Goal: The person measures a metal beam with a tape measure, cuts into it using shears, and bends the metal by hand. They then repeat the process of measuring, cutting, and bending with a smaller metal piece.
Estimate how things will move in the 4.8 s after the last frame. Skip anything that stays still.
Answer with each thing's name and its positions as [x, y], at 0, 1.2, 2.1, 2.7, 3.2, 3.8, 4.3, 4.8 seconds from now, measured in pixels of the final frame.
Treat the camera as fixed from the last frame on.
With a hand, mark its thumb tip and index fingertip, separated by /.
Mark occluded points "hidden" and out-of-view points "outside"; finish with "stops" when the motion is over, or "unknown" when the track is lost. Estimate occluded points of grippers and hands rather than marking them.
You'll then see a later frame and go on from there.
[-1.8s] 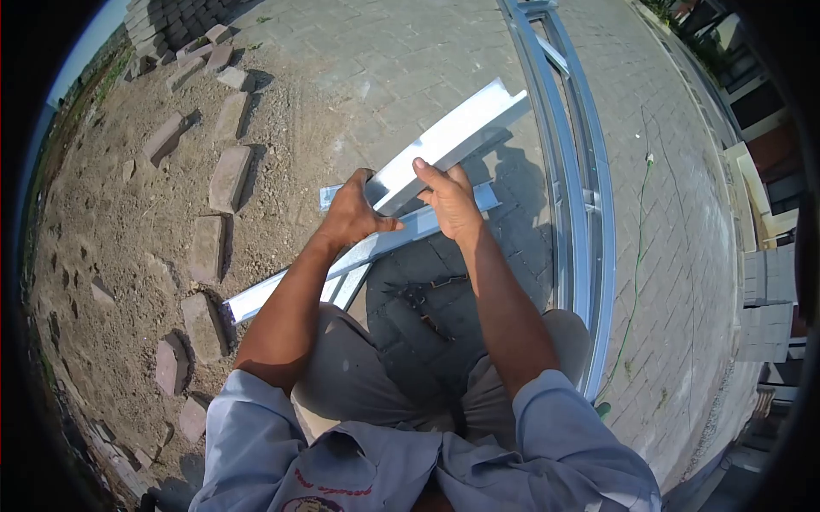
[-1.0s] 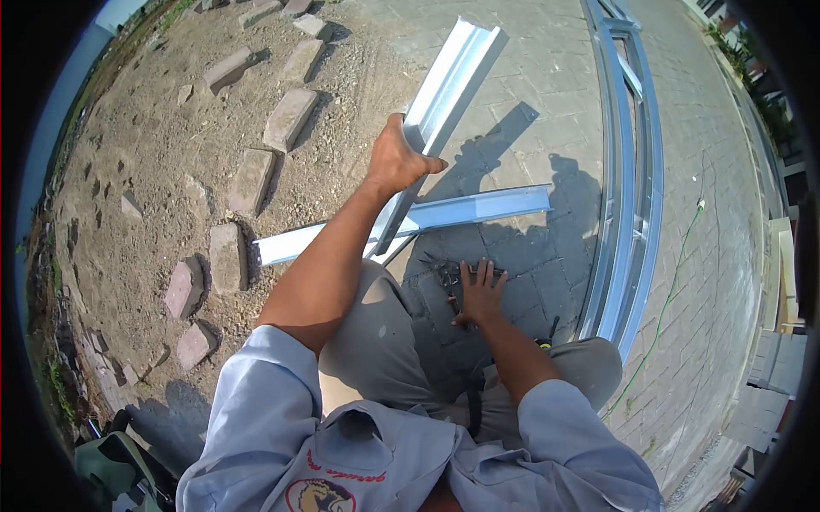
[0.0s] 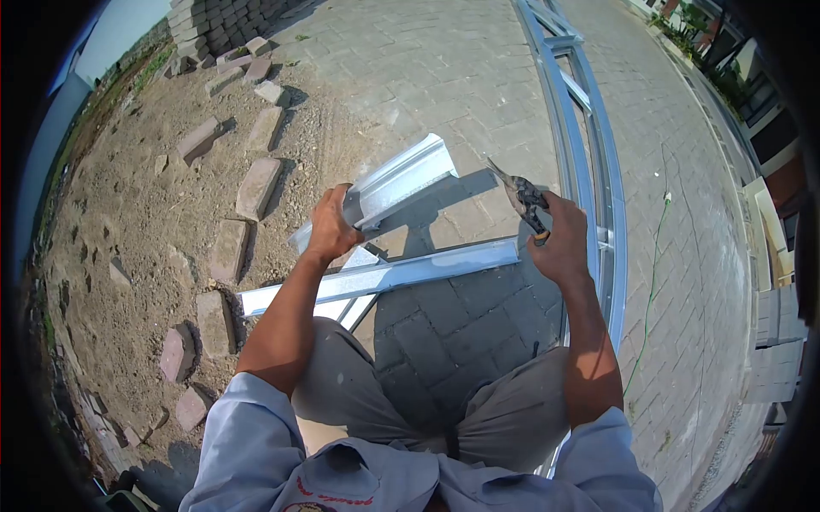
short metal channel piece: [368, 201] [391, 222] [394, 241] [370, 214] [338, 193] [322, 177] [180, 357] [100, 263]
metal shears: [524, 198] [534, 210] [521, 234] [508, 251] [512, 228] [566, 205] [663, 432] outside
left hand: [361, 236]/[351, 190] [376, 248]/[394, 203] [362, 259]/[389, 224] [374, 249]/[368, 205] [364, 198]/[331, 174] [333, 209]/[301, 168] [183, 416]/[159, 332] [96, 353]/[94, 255]
right hand: [537, 234]/[545, 194] [542, 238]/[552, 205] [534, 259]/[534, 226] [525, 278]/[525, 254] [530, 258]/[526, 230] [577, 241]/[585, 202] [662, 471]/[668, 444] unknown

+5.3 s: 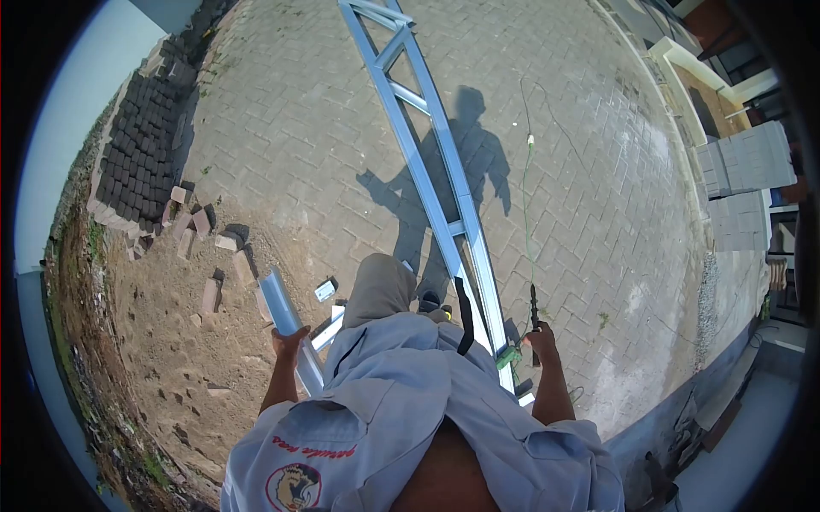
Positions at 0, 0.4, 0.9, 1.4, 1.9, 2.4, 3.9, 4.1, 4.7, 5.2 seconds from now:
short metal channel piece: [288, 328] [303, 260] [309, 97] [367, 103] [405, 86] [412, 72] [408, 94] stops
metal shears: [534, 314] [524, 282] [553, 176] [576, 87] [543, 29] outside [483, 15] [478, 2] outside outside
left hand: [307, 329]/[283, 325] [321, 253]/[292, 253] [325, 71]/[306, 75] [387, 72]/[365, 85] [414, 54]/[399, 67] [422, 41]/[408, 55] [463, 75]/[460, 85] [444, 23]/[449, 27] outside outside
right hand: [525, 340]/[533, 326] [516, 306]/[524, 300] [544, 193]/[550, 195] [581, 97]/[583, 99] [553, 36]/[553, 36] outside [493, 12]/[493, 13] [487, 2]/[486, 2] outside outside

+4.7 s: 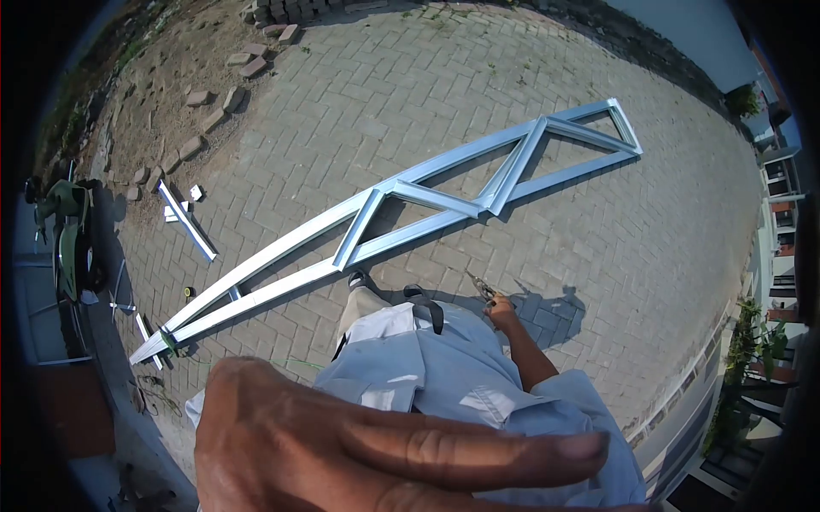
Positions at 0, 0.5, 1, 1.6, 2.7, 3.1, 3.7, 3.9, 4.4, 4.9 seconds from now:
metal shears: [484, 289] [487, 290] [489, 291] hidden [294, 294] [230, 306] [167, 317] [160, 333] [171, 345] [183, 357]
left hand: outside outside outside [334, 307]/[327, 305] [288, 447]/[294, 445] [283, 439]/[289, 439] [240, 464]/[245, 462] [266, 446]/[268, 443] [223, 468]/[226, 468] [182, 455]/[187, 454]
right hand: [481, 312]/[489, 309] [503, 335]/[508, 335] [495, 307]/[498, 305] [500, 310]/[503, 311] [311, 302]/[311, 298] [299, 313]/[300, 310] [176, 320]/[175, 317] [167, 335]/[167, 331] [204, 350]/[206, 345] [187, 371]/[190, 360]

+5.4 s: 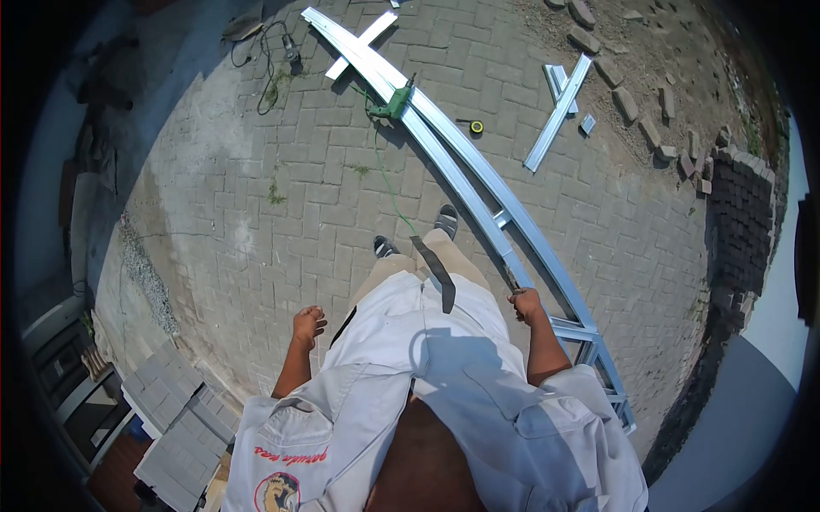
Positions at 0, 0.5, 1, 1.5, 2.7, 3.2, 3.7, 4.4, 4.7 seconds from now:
metal shears: [512, 280] [531, 240] [484, 293] hidden [350, 347] [371, 342] [359, 343] [344, 344] [348, 339]
left hand: [320, 307]/[320, 307] [316, 237]/[313, 233] [286, 220]/[287, 220] [271, 122]/[275, 122] [285, 206]/[285, 205] [287, 222]/[289, 212] [267, 214]/[268, 210] [264, 218]/[261, 219] [177, 256]/[199, 259]
right hand: [508, 298]/[513, 298] [523, 257]/[527, 258] [469, 303]/[472, 307] [355, 333]/[356, 337] [336, 354]/[336, 356] [358, 346]/[358, 351] [345, 348]/[347, 352] [329, 351]/[329, 355] [334, 347]/[334, 352]

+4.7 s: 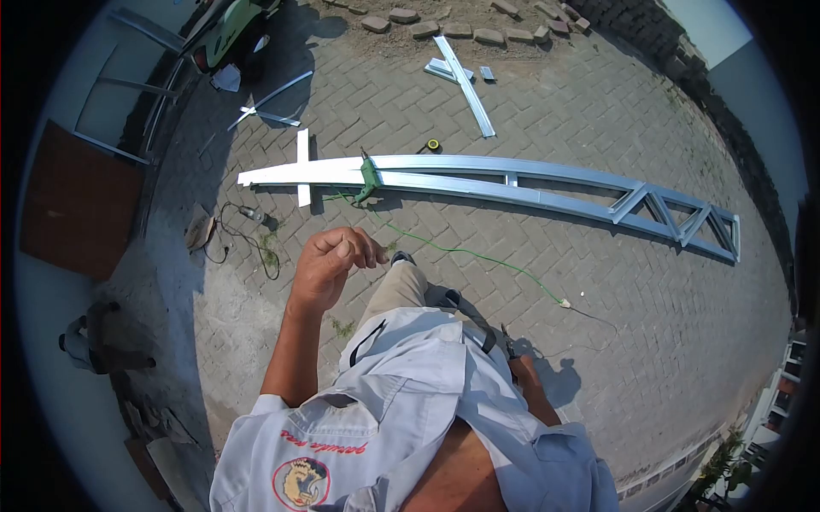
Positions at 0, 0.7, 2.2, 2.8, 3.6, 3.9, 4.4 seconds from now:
metal shears: [509, 344] [495, 301] [501, 255] [546, 201] [443, 146] [449, 92] [430, 95]
left hand: [346, 247]/[361, 265] [56, 314]/[57, 185] [329, 218]/[328, 227] [378, 125]/[378, 126] outside/[404, 2] [420, 2]/[421, 9] [424, 6]/[428, 11]
right hand: [505, 361]/[508, 366] [488, 319]/[494, 320] [497, 268]/[499, 272] [536, 207]/[538, 215] [426, 146]/[425, 147] [430, 88]/[431, 96] [413, 90]/[409, 91]

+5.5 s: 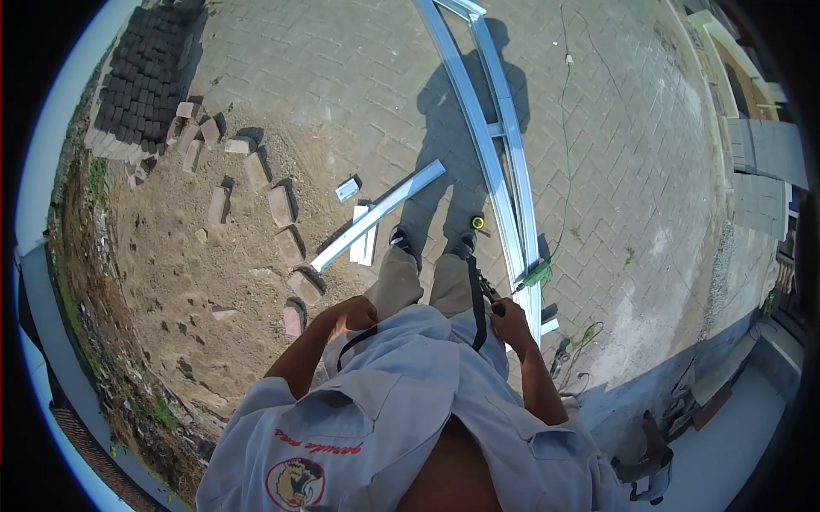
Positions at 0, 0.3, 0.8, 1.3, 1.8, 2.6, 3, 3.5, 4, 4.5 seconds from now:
metal shears: [491, 294] [494, 256] [461, 207] [443, 198] [443, 198] [443, 198] hidden hidden hidden hidden
long metal channel piece: [377, 212] [377, 212] [377, 212] [379, 210] [329, 185] stops
yellow and black tape measure: [478, 223] [478, 223] [478, 223] [478, 223] [478, 223] [454, 195] [418, 180] [422, 181] [419, 185] [411, 178]
left hand: [372, 329]/[372, 327] [379, 280]/[373, 282] [366, 216]/[362, 214] [392, 204]/[387, 194] [334, 195]/[318, 183] [430, 181]/[433, 171] [424, 176]/[422, 174] [425, 187]/[423, 176] [421, 198]/[421, 176] [411, 170]/[416, 171]
right hand: [492, 315]/[496, 303] [495, 281]/[498, 271] [460, 217]/[459, 210] [432, 183]/[436, 174] [462, 185]/[465, 178] [450, 187]/[457, 189] [431, 175]/[428, 177] [426, 181]/[424, 180] [419, 186]/[420, 183] [417, 182]/[416, 175]

